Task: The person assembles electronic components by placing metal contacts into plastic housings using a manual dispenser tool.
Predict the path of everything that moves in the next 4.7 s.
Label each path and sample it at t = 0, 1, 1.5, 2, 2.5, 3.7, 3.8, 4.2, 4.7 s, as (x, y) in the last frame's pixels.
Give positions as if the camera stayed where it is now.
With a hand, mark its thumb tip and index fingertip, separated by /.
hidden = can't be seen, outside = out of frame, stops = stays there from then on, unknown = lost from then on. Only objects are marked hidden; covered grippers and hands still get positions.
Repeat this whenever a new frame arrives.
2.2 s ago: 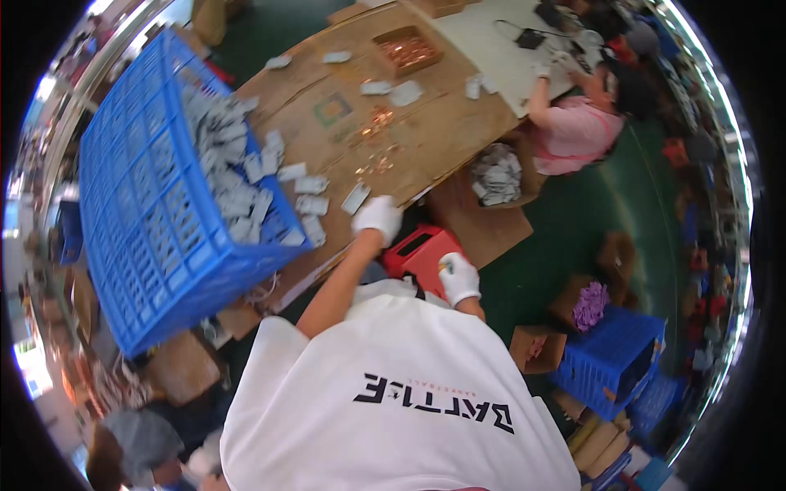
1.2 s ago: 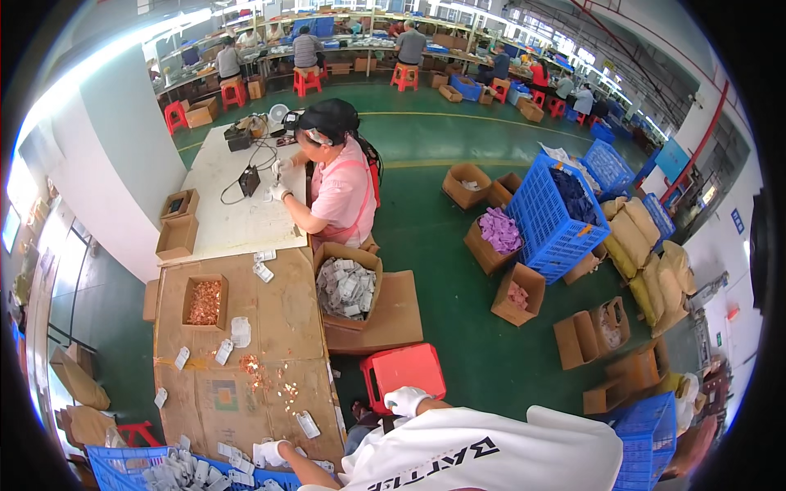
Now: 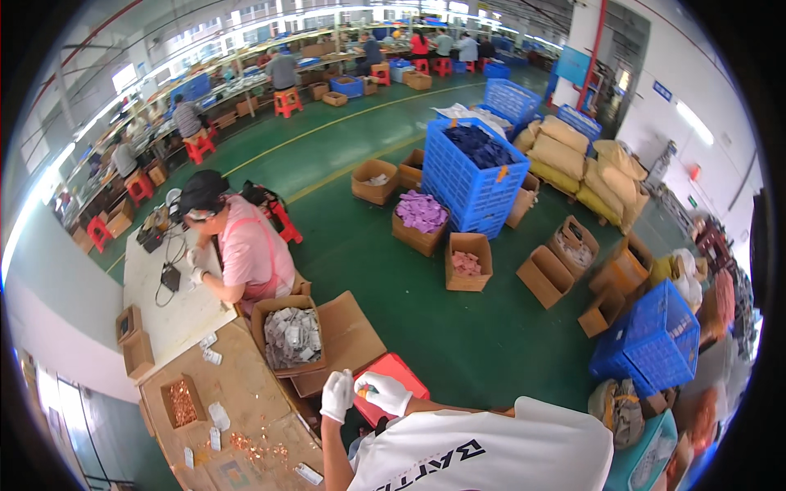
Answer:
teal dispenser tool with orange end: (365, 390) (405, 387) (423, 390) (441, 393) (439, 374) (411, 412) (416, 421) (440, 476) outside
white plastic housing: hidden hidden hidden (436, 400) (437, 377) (411, 426) (411, 433) (410, 447) (411, 461)
left hand: (351, 377)/(350, 382) (412, 392)/(400, 383) (417, 403)/(405, 393) (445, 401)/(435, 393) (445, 380)/(435, 372) (404, 422)/(394, 414) (403, 426)/(394, 417) (403, 444)/(395, 436) (413, 463)/(410, 447)
right hand: (365, 393)/(360, 388) (405, 388)/(401, 387) (415, 403)/(410, 400) (441, 397)/(440, 387) (439, 378)/(435, 373) (415, 419)/(405, 413) (418, 425)/(411, 421) (439, 484)/(433, 486) outside

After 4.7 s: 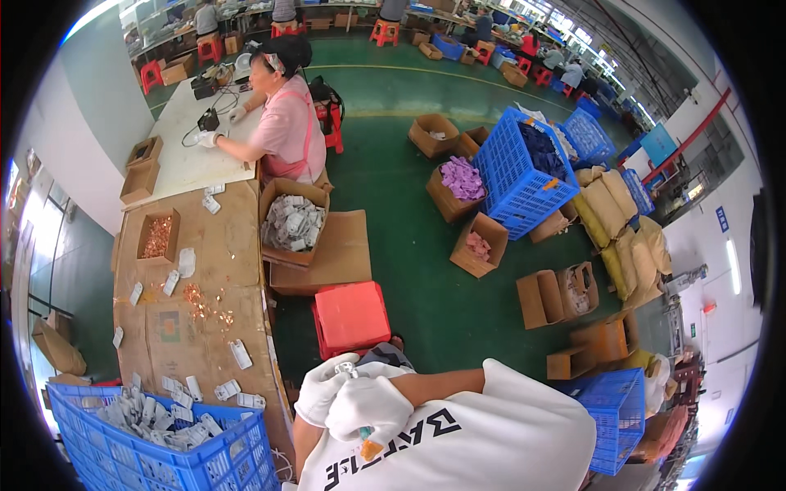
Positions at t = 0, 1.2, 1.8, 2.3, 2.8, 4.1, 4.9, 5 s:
teal dispenser tool with orange end: (366, 436) (391, 431) (401, 439) (407, 439) (414, 439) (409, 430) stops
white plastic housing: (348, 372) (360, 376) (357, 401) (351, 403) (360, 404) (353, 405) stops
left hand: (349, 374)/(354, 358) (348, 368)/(347, 341) (354, 394)/(359, 363) (347, 397)/(349, 366) (357, 400)/(373, 380) (349, 406)/(362, 378) stops
right hand: (368, 457)/(365, 431) (393, 466)/(396, 445) (422, 446)/(400, 456) (427, 452)/(409, 461) (434, 463)/(421, 460) (416, 459)/(411, 452) (431, 461)/(399, 467) (428, 462)/(401, 466)

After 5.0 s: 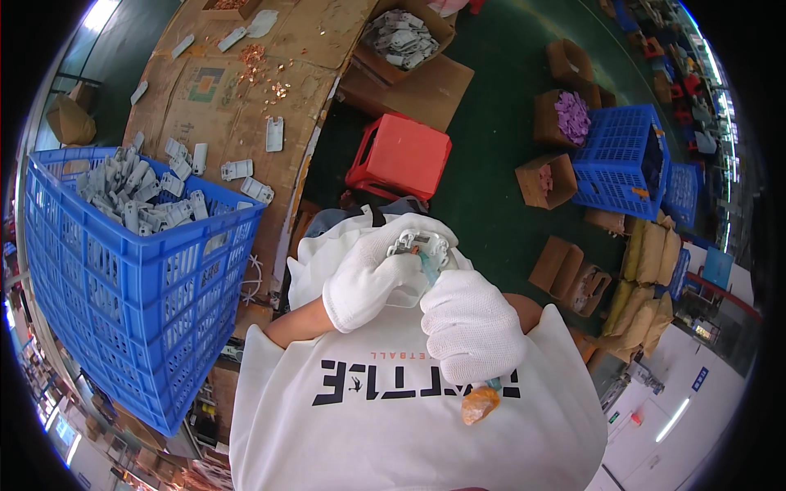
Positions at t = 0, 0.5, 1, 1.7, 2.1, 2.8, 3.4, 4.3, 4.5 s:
teal dispenser tool with orange end: (457, 335) (461, 335) (450, 327) (471, 313) (469, 313) (474, 322) (470, 320) (465, 316) (452, 305)
white plastic housing: (413, 265) (408, 263) (421, 253) (423, 253) (417, 257) (416, 259) (419, 255) (415, 246) (404, 235)
left hand: (410, 266)/(446, 239) (409, 257)/(437, 244) (419, 260)/(449, 238) (421, 245)/(452, 220) (414, 253)/(446, 219) (413, 256)/(446, 222) (405, 257)/(440, 228) (420, 255)/(441, 211) (414, 243)/(429, 206)
right hand: (457, 378)/(431, 369) (465, 372)/(448, 367) (449, 365)/(433, 358) (469, 359)/(459, 348) (459, 358)/(466, 341) (479, 370)/(472, 355) (468, 366)/(456, 351) (451, 350)/(439, 335) (432, 345)/(433, 322)

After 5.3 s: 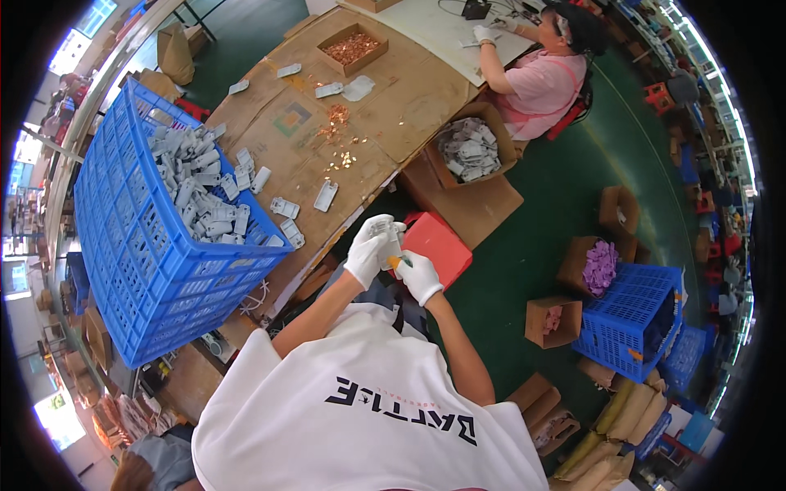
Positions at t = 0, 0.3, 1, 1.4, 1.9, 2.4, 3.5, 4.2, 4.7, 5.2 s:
teal dispenser tool with orange end: (400, 261) (418, 247) (406, 98) (364, 134) (363, 139) (359, 128) (399, 208) (415, 320) (411, 314) (418, 319)
white plastic housing: (389, 243) (415, 225) (422, 64) (422, 64) (422, 64) (422, 64) (422, 64) hidden hidden hidden
white plastic housing: (328, 90) (328, 90) (328, 90) (327, 93) (326, 159) (326, 160) (379, 216) (382, 270) stops
left hand: (387, 238)/(390, 219) (410, 214)/(407, 199) (319, 117)/(318, 105) (326, 103)/(323, 99) (329, 168)/(316, 154) (331, 166)/(319, 152) (379, 211)/(385, 200) (384, 275)/(402, 258) (382, 282)/(397, 270) (380, 281)/(396, 269)
right hand: (393, 261)/(397, 265) (414, 238)/(412, 246) (403, 99)/(411, 94) (364, 137)/(366, 131) (367, 138)/(367, 136) (358, 133)/(359, 129) (395, 208)/(394, 193) (411, 367)/(410, 340) (408, 361)/(412, 342) (416, 367)/(412, 342)

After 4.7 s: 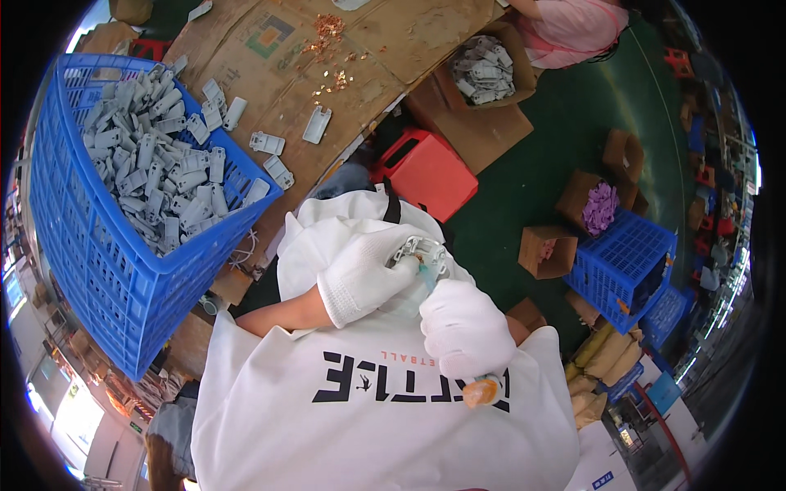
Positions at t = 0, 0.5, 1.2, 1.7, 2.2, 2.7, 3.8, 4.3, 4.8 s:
teal dispenser tool with orange end: (457, 331) (461, 331) (470, 326) (473, 250) (451, 210) (425, 103) (367, 36) (379, 37) (376, 29)
white plastic housing: (416, 264) (419, 264) (428, 260) (413, 180) (427, 28) outside stops
left hand: (409, 267)/(426, 248) (408, 267)/(427, 250) (415, 259)/(427, 251) (416, 163)/(426, 161) (426, 25)/(427, 22) (376, 21)/(374, 11) (266, 115)/(247, 111) (268, 115)/(249, 107) (263, 110)/(248, 103)
right hand: (458, 397)/(456, 362) (459, 387)/(457, 362) (462, 372)/(464, 356) (478, 269)/(463, 255) (445, 203)/(452, 211) (417, 103)/(424, 101) (368, 41)/(365, 32) (381, 39)/(376, 30) (379, 31)/(374, 22)

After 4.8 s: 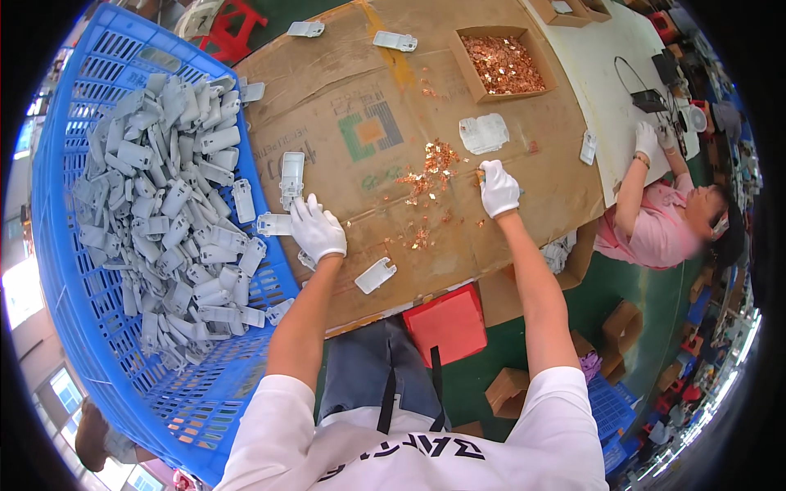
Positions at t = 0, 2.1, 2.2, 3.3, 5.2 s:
teal dispenser tool with orange end: (481, 177) (490, 172) (488, 171) (424, 174) (427, 312)
white plastic housing: (290, 193) (290, 193) (290, 193) (289, 193) (424, 334)
left hand: (325, 212)/(312, 197) (316, 202)/(307, 193) (316, 201)/(306, 192) (305, 195)/(308, 186) (429, 329)/(421, 324)
right hand: (482, 180)/(484, 169) (488, 171)/(490, 165) (487, 170)/(490, 163) (429, 176)/(424, 170) (423, 317)/(422, 312)

